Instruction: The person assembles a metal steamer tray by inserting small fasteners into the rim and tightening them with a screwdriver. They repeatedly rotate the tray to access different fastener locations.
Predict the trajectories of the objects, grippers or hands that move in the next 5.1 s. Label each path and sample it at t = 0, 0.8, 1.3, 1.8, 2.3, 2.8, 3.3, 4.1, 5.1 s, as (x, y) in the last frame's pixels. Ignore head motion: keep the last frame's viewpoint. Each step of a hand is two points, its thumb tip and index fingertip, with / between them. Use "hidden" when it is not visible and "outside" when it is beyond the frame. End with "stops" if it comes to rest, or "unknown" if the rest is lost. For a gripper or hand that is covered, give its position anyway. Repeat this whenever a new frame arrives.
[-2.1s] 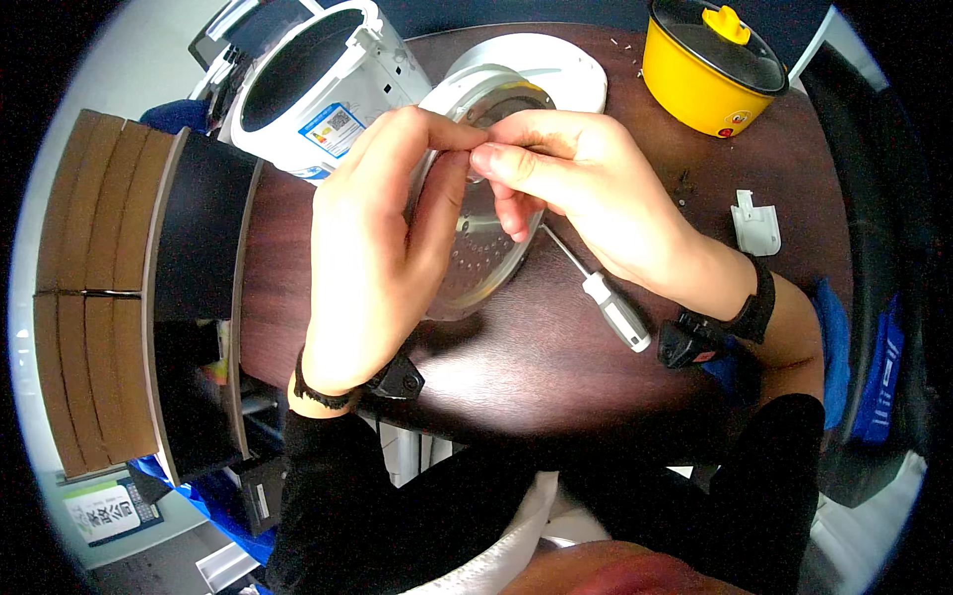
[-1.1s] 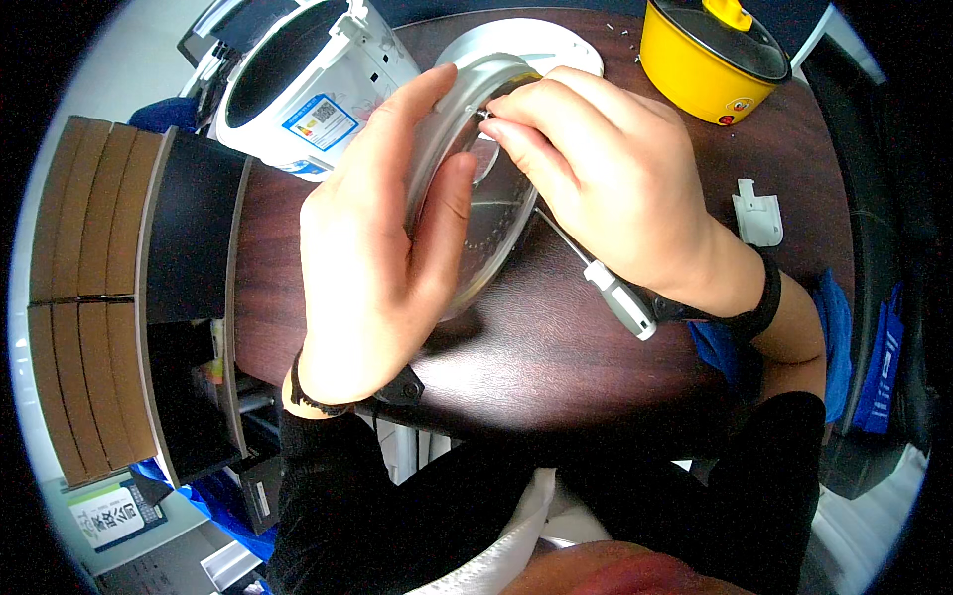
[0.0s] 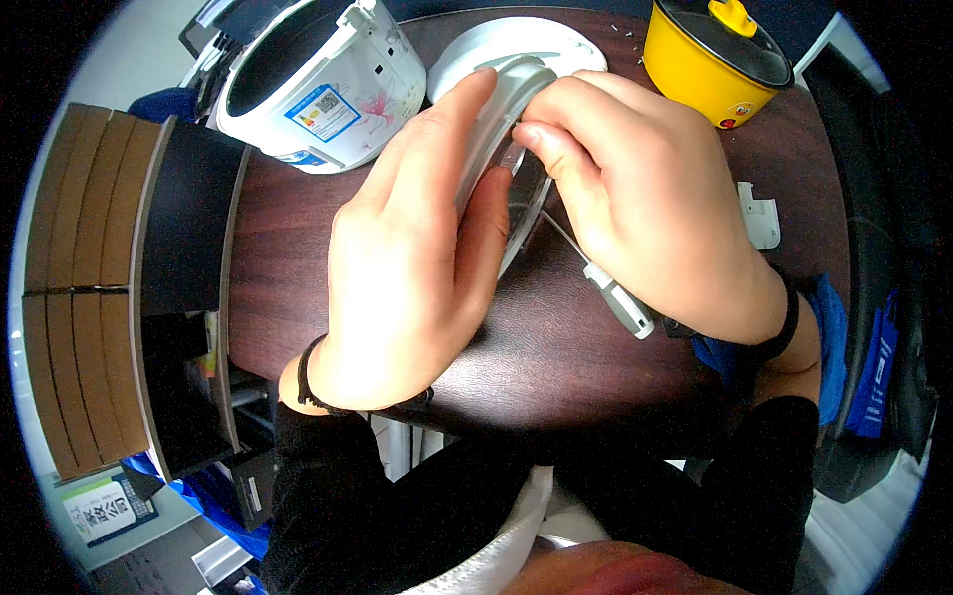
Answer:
round perforated metal steamer tray with white rim: (503, 167) (503, 149) (503, 137) (495, 150) (495, 152) (500, 149) (486, 163) (465, 175) (458, 181)
small metal screw: hidden hidden hidden hidden hidden hidden hidden (460, 129) (431, 137)
right hand: (538, 136)/(535, 119) (521, 121)/(535, 121) (525, 127)/(532, 119) (520, 128)/(532, 114) (512, 132)/(515, 142) (512, 131)/(513, 112) (508, 117)/(509, 130) (492, 121)/(502, 70) (497, 129)/(493, 75)

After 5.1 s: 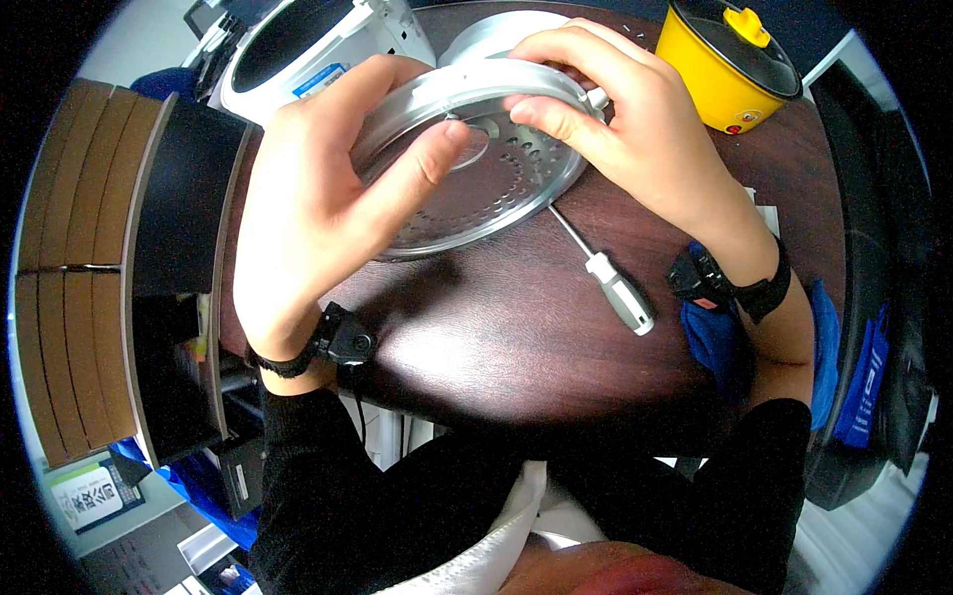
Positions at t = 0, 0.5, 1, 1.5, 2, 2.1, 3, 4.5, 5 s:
round perforated metal steamer tray with white rim: (474, 164) (469, 163) (469, 165) (484, 172) (497, 154) (497, 151) (489, 146) (448, 164) (441, 158)
small metal screw: (450, 118) (460, 122) (471, 126) (499, 111) (529, 122) (529, 119) hidden hidden hidden
left hand: (452, 138)/(431, 103) (444, 137)/(418, 104) (445, 158)/(426, 116) (467, 136)/(451, 99) (502, 183)/(491, 101) (495, 190)/(486, 99) (490, 164)/(471, 93) (408, 120)/(393, 81) (388, 98)/(372, 51)
right hand: (516, 114)/(516, 61) (515, 124)/(519, 70) (522, 116)/(518, 63) (529, 118)/(540, 65) (536, 140)/(547, 119) (531, 135)/(542, 115) (509, 126)/(515, 122) (728, 118)/(744, 128) (706, 181)/(715, 177)

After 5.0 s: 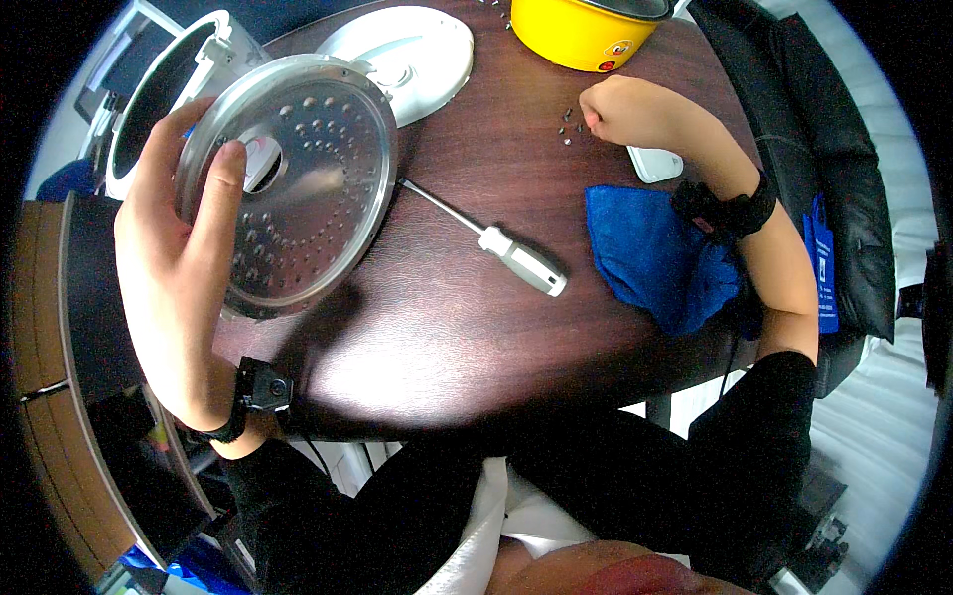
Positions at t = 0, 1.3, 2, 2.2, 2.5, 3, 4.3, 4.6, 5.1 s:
round perforated metal steamer tray with white rim: (293, 186) (300, 172) (401, 79) (411, 85) (390, 92) (389, 94) (398, 89) (392, 91) (385, 93)
small metal screw: hidden hidden hidden hidden (481, 15) (421, 93) hidden (413, 70) (409, 72)
left hand: (228, 146)/(210, 106) (263, 128)/(239, 112) (315, 83)/(297, 89) (345, 83)/(326, 76) (343, 81)/(318, 48) (355, 102)/(385, 68) (386, 93)/(398, 63) (374, 87)/(390, 33) (387, 99)/(378, 24)
right hand: (587, 124)/(595, 118) (466, 24)/(455, 34) outside outside (488, 27)/(483, 30) (426, 103)/(437, 87) (413, 89)/(412, 87) (416, 83)/(415, 74) (411, 88)/(417, 72)

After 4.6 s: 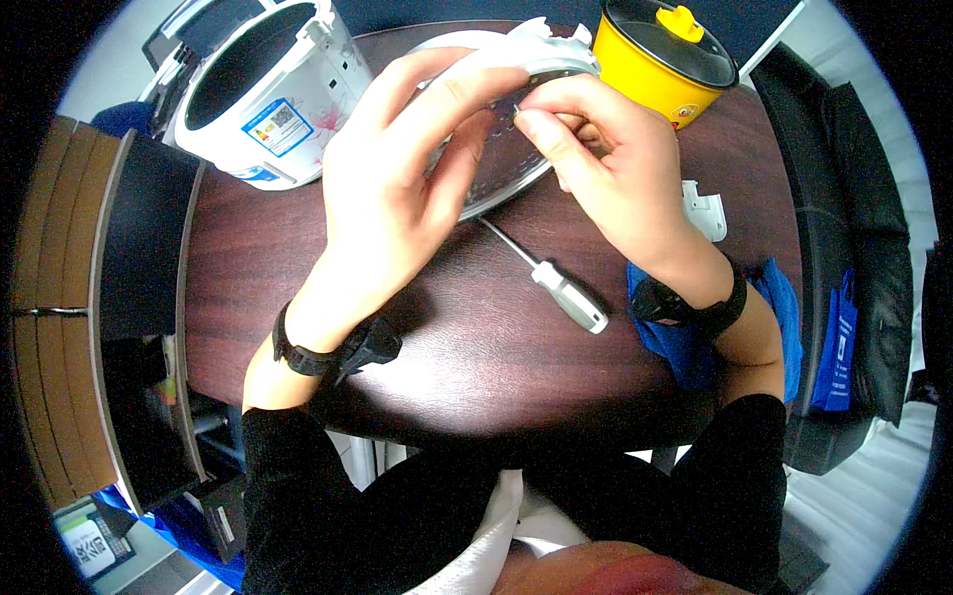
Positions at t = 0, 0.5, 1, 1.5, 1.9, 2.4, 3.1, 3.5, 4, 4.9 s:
round perforated metal steamer tray with white rim: (499, 126) (495, 128) (494, 119) (505, 113) (514, 112) (532, 91) (530, 84) (540, 84) (545, 90) (547, 91)
small metal screw: (517, 109) (514, 110) (520, 110) (529, 115) (537, 118) (542, 112) (549, 103) hidden hidden hidden
left hand: (481, 116)/(510, 73) (493, 133)/(503, 62) (497, 137)/(504, 64) (504, 147)/(509, 72) (512, 150)/(524, 73) (518, 146)/(530, 66) (517, 144)/(528, 63) (522, 149)/(534, 68) (525, 158)/(540, 71) (525, 161)/(543, 74)
right hand: (518, 122)/(517, 112) (514, 126)/(521, 112) (521, 123)/(536, 112) (526, 137)/(545, 120) (532, 132)/(555, 129) (546, 106)/(553, 109) (547, 105)/(556, 105) (545, 120)/(549, 125) (547, 121)/(567, 114) (569, 105)/(559, 138)

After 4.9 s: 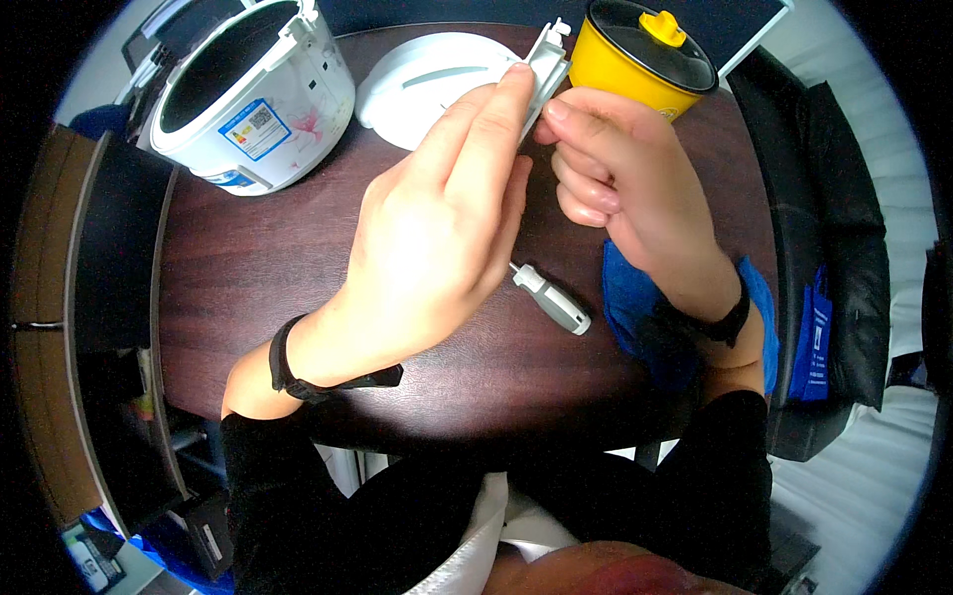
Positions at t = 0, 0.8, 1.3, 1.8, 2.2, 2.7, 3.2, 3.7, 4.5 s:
round perforated metal steamer tray with white rim: (536, 92) (459, 125) (460, 127) (450, 148) (432, 133) (483, 124) (483, 138) (485, 144) (472, 133)
left hand: (510, 163)/(533, 75) (400, 104)/(400, 43) (442, 92)/(393, 62) (436, 118)/(430, 40) (384, 84)/(349, 48) (418, 101)/(402, 43) (445, 102)/(432, 47) (447, 91)/(443, 36) (438, 94)/(425, 41)
right hand: (557, 107)/(545, 140) (554, 90)/(550, 60) (535, 120)/(542, 86) (517, 122)/(510, 69) (541, 85)/(541, 61) (563, 74)/(569, 44) (577, 70)/(578, 43) (615, 181)/(624, 171) (543, 132)/(533, 112)

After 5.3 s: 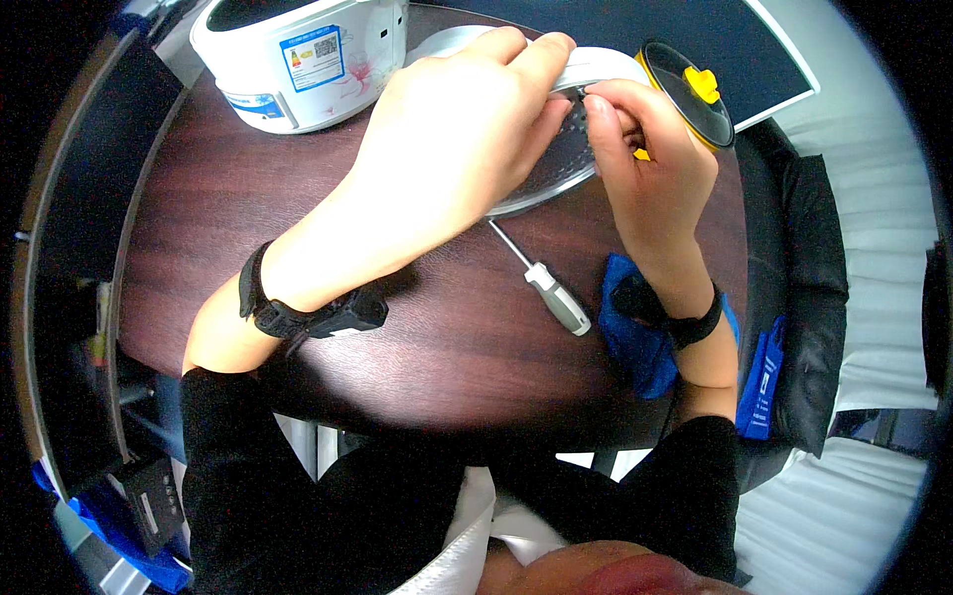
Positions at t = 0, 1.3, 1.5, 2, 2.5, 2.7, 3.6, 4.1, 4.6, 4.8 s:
round perforated metal steamer tray with white rim: (563, 134) (582, 126) (587, 120) (595, 88) (598, 89) (598, 88) (613, 93) (619, 97) stops
small metal screw: (582, 94) (589, 102) (591, 105) (598, 113) (601, 115) (602, 113) hidden hidden hidden hidden
left hand: (554, 100)/(566, 48) (569, 107)/(576, 56) (558, 112)/(571, 62) (566, 134)/(567, 79) (571, 131)/(568, 74) (574, 133)/(572, 75) (576, 143)/(580, 82) (578, 155)/(585, 87) stops
right hand: (584, 104)/(592, 92) (590, 118)/(601, 99) (590, 120)/(602, 107) (591, 130)/(606, 120) (590, 133)/(614, 127) (590, 131)/(613, 125) (607, 127)/(615, 124) (605, 138)/(628, 131) (616, 125)/(610, 137) (613, 129)/(605, 141)

